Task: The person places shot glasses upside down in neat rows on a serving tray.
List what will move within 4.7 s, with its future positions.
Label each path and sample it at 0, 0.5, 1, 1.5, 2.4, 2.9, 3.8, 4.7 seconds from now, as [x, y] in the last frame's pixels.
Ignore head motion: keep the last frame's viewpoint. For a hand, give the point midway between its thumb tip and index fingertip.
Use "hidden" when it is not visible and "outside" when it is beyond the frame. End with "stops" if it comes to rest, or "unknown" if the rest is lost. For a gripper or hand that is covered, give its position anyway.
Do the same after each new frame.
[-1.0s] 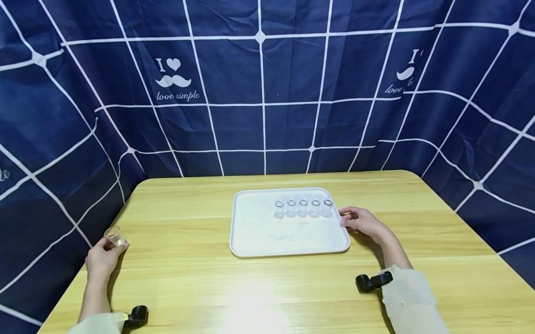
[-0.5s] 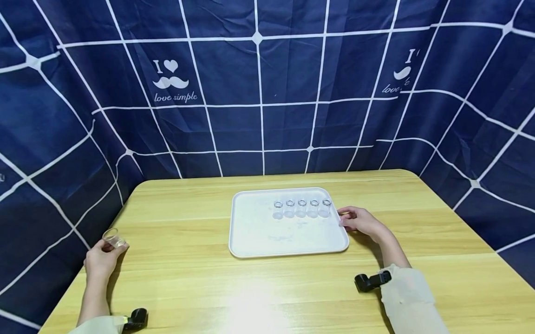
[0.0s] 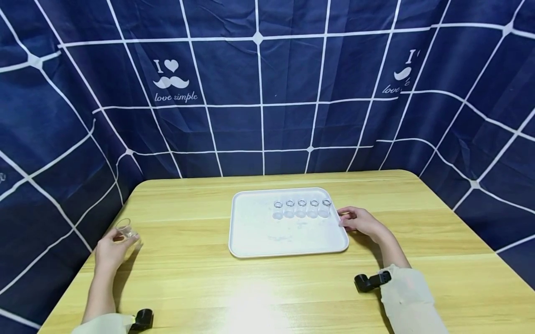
clear shot glass: [125, 229] [150, 215] [179, 205] [205, 201] [242, 198] [255, 200] [252, 201] [256, 204]
left hand: [137, 236] [161, 223] [190, 210] [216, 206] [251, 206] [263, 208] [261, 206] [260, 201]

